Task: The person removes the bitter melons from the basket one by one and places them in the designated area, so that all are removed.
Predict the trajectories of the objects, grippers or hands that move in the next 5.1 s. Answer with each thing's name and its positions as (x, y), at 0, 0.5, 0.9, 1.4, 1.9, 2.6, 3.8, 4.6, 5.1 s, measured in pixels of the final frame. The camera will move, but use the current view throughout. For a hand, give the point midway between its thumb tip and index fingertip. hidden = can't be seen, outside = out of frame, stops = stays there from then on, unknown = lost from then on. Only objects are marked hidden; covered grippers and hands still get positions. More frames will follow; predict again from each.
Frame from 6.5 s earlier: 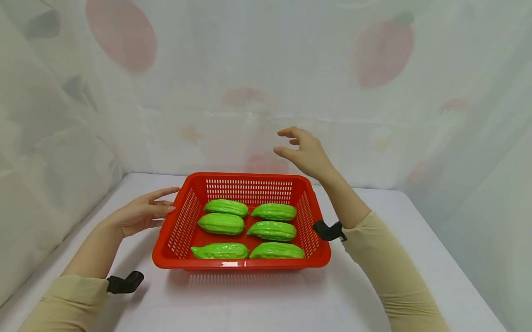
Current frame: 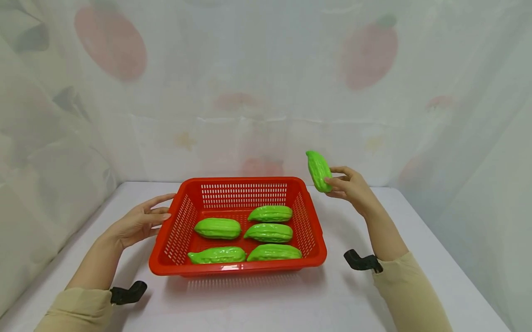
green bitter melon: (319, 172) (333, 188) (337, 199) (336, 209) (336, 212) stops
right hand: (322, 175) (335, 191) (338, 202) (339, 212) (338, 214) (339, 218) (340, 215) (336, 195) (319, 177)

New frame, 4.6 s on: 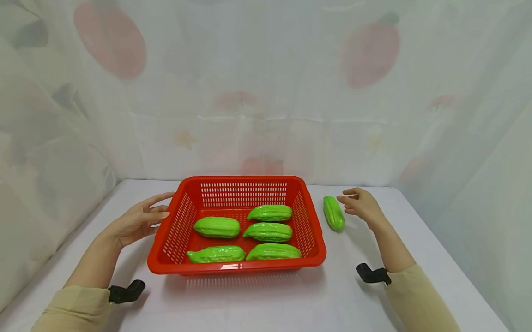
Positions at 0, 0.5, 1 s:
right hand: (336, 195) (319, 177) (294, 163)

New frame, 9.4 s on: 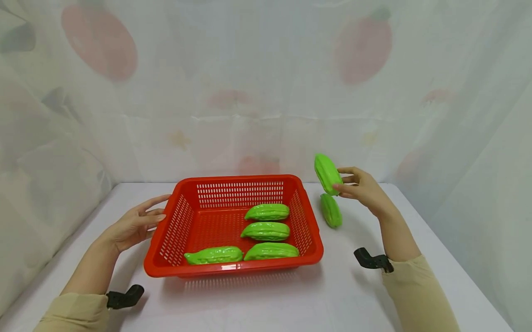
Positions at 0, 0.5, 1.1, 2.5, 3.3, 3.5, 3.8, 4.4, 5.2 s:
green bitter melon: (328, 174) (342, 188) (351, 199) (354, 210) stops
right hand: (330, 178) (344, 192) (353, 203) (357, 213) (358, 213) (358, 213) (360, 211) (354, 195) (309, 163)

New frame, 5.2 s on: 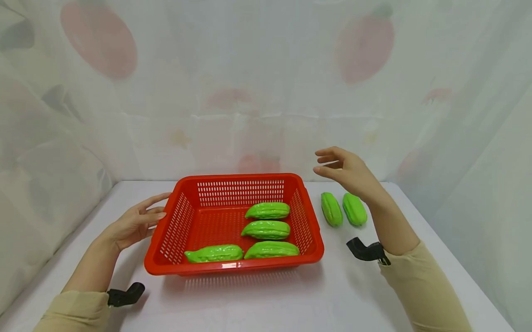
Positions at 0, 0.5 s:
right hand: (310, 161) (274, 156)

